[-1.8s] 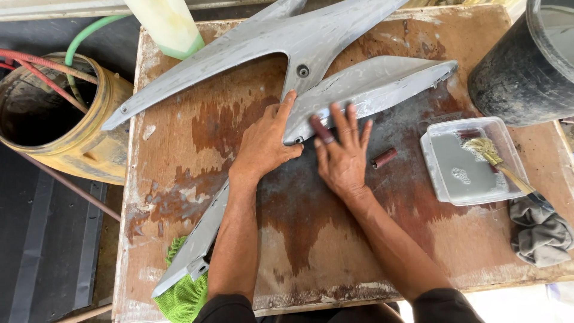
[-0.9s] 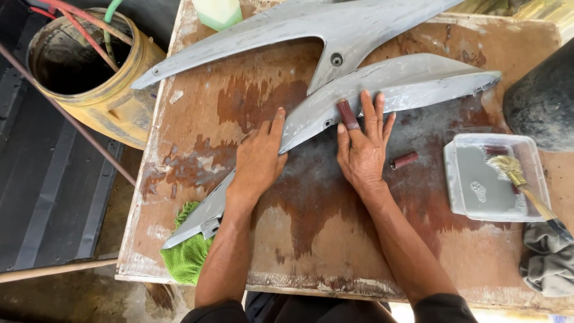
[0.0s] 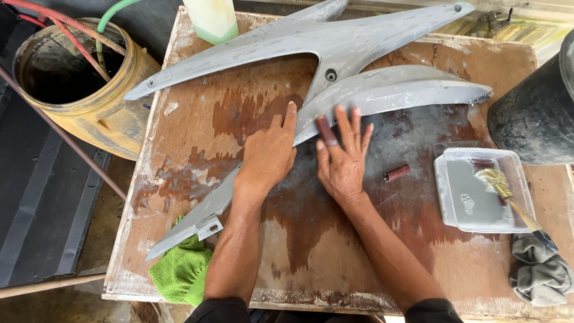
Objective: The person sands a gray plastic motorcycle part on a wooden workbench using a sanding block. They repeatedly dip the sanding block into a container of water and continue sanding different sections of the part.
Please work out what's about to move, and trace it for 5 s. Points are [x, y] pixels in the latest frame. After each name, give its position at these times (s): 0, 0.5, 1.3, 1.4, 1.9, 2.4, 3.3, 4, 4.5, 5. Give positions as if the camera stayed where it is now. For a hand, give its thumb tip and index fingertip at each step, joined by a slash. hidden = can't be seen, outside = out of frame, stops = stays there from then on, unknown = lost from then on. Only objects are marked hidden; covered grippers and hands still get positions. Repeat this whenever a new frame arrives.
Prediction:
long curved gray plastic motorcycle panel: [319, 108] [324, 106] [325, 112] [325, 112] [325, 112] [325, 112] [325, 112] [308, 123] [321, 115] [316, 123]
maroon sanding block: [326, 131] [330, 130] [442, 146] [473, 157] hidden hidden hidden [314, 128] [298, 147] [324, 125]
clear plastic water container: [484, 190] [484, 190] [484, 190] [484, 190] [485, 181] [475, 180] [438, 171] [449, 174] stops
wooden-handled paintbrush: [515, 205] [515, 205] [515, 205] [515, 205] [515, 205] [515, 205] [445, 166] [474, 188] stops
left hand: [288, 150]/[289, 107] [291, 150]/[294, 107] [394, 168]/[398, 147] [437, 186]/[434, 172] [464, 202]/[460, 188] [455, 193]/[447, 187] [416, 168]/[416, 158] [285, 162]/[262, 129] [279, 159]/[268, 130] [271, 164]/[266, 131]
right hand: [320, 139]/[319, 117] [325, 137]/[323, 116] [433, 153]/[431, 143] [469, 165]/[467, 173] [480, 196]/[484, 195] [467, 193]/[472, 192] [419, 184]/[423, 184] [307, 138]/[306, 130] [295, 157]/[289, 142] [319, 134]/[316, 118]

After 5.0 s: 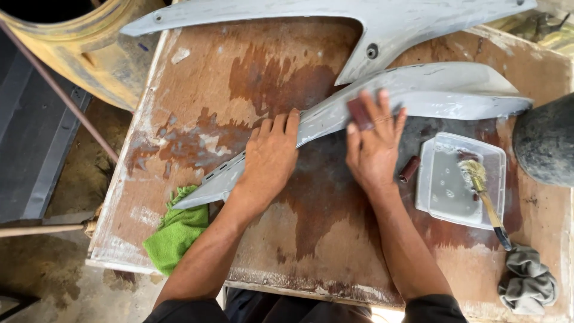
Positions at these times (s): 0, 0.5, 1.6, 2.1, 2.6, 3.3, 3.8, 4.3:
long curved gray plastic motorcycle panel: [341, 108] [365, 106] [374, 99] [374, 99] [374, 100] [375, 101] [367, 102] [363, 100]
maroon sanding block: [360, 113] [401, 103] [436, 94] [434, 99] [450, 95] [448, 95] [400, 99] [377, 120]
left hand: [291, 147]/[292, 109] [299, 155]/[300, 117] [303, 156]/[301, 120] [302, 157]/[300, 121] [306, 157]/[321, 117] [315, 151]/[333, 122] [318, 150]/[335, 122] [315, 151]/[331, 121]
right hand: [352, 122]/[352, 103] [386, 110]/[391, 93] [427, 102]/[420, 107] [423, 106]/[416, 115] [439, 100]/[434, 110] [437, 103]/[432, 109] [390, 108]/[387, 114] [368, 128]/[369, 116]

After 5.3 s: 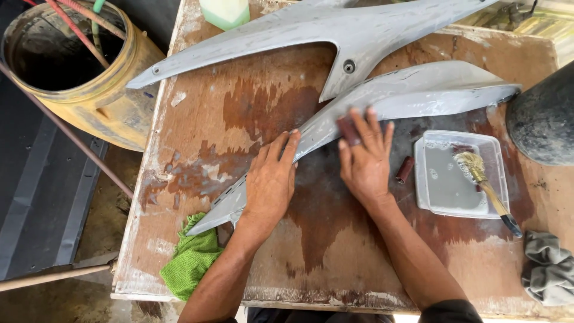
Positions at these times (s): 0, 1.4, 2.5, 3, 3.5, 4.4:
long curved gray plastic motorcycle panel: [334, 117] [342, 93] [361, 87] [363, 88] [362, 90] [313, 120]
maroon sanding block: [349, 130] [350, 112] [388, 97] [382, 101] [386, 94] [327, 120]
left hand: [292, 164]/[297, 131] [292, 143]/[297, 113] [292, 142]/[296, 111] [293, 143]/[296, 113] [291, 146]/[296, 112] [267, 182]/[260, 142]
right hand: [342, 141]/[341, 121] [341, 122]/[343, 98] [380, 105]/[385, 84] [373, 109]/[378, 87] [373, 105]/[380, 83] [322, 130]/[319, 114]

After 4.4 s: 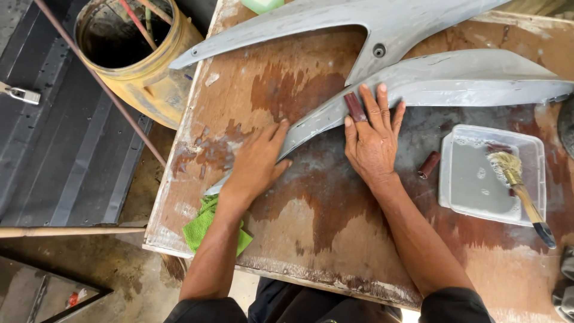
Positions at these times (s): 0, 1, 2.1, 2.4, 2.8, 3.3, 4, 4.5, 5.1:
long curved gray plastic motorcycle panel: [341, 106] [363, 95] [366, 96] [365, 95] [366, 94] [368, 98] [367, 91] stops
maroon sanding block: [355, 107] [304, 144] [258, 172] [275, 160] [261, 171] [274, 166] [297, 146] [291, 148] [311, 144]
left hand: [288, 163]/[286, 122] [255, 183]/[258, 143] [262, 187]/[252, 136] [263, 189]/[247, 134] [264, 192]/[244, 133] [262, 191]/[245, 136] [258, 184]/[265, 155] [255, 183]/[270, 155] [253, 181]/[267, 150]
right hand: [348, 117]/[348, 101] [299, 152]/[300, 146] [260, 185]/[253, 174] [279, 170]/[271, 163] [262, 178]/[264, 178] [275, 174]/[270, 170] [297, 157]/[294, 150] [290, 159]/[287, 152] [308, 153]/[310, 145]

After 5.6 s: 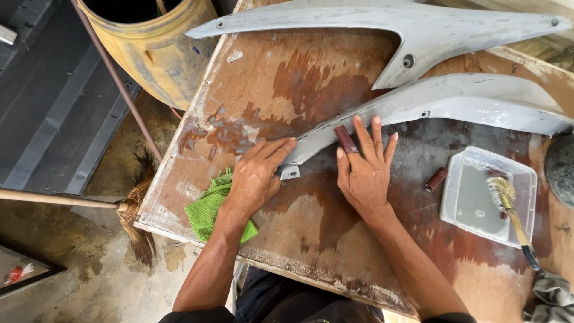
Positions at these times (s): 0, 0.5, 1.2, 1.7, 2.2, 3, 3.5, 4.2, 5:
long curved gray plastic motorcycle panel: [411, 100] [408, 91] [412, 85] [421, 83] stops
maroon sanding block: [345, 140] [355, 128] [351, 127] [402, 108] [417, 102] [404, 114] [398, 118] [422, 112] [419, 105]
left hand: [271, 168]/[297, 141] [282, 160]/[296, 142] [283, 161]/[296, 141] [285, 162]/[295, 144] [286, 162]/[296, 143] [288, 160]/[297, 144] [289, 159]/[298, 143] [285, 164]/[296, 142] [282, 167]/[294, 142]
right hand: [341, 151]/[341, 133] [349, 136]/[351, 117] [346, 137]/[344, 117] [395, 114]/[398, 93] [407, 108]/[414, 88] [396, 121]/[397, 106] [392, 125]/[392, 111] [410, 121]/[403, 132] [413, 111]/[402, 124]

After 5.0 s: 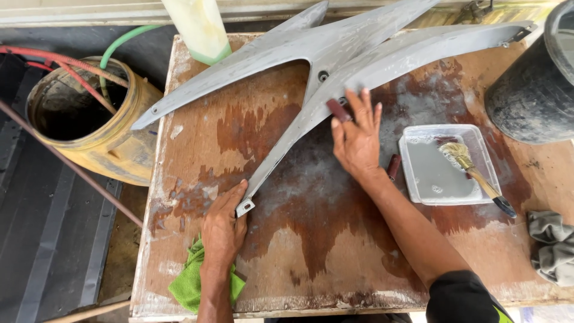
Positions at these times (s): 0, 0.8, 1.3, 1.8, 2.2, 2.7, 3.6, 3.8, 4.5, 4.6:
long curved gray plastic motorcycle panel: [330, 93] [331, 111] [334, 115] [331, 119] [336, 112] [335, 108] [347, 103] [348, 109] [360, 102] [360, 102]
maroon sanding block: [339, 110] [276, 177] [265, 202] [274, 193] [284, 175] [317, 141] [333, 121] [376, 92] [446, 142] hidden
left hand: [242, 209]/[244, 183] [235, 215]/[245, 183] [245, 223]/[241, 182] [247, 222]/[235, 180] [247, 223]/[239, 180] [258, 225]/[254, 185] [274, 206]/[269, 177] [279, 202]/[281, 174] [425, 187]/[419, 157] [438, 181]/[443, 153]
right hand: [335, 118]/[335, 131] [273, 188]/[267, 177] [266, 212]/[258, 203] [274, 201]/[270, 194] [281, 184]/[279, 180] [315, 149]/[313, 145] [334, 130]/[336, 130] [369, 102]/[372, 107] [432, 148]/[441, 159] [438, 175]/[449, 181]

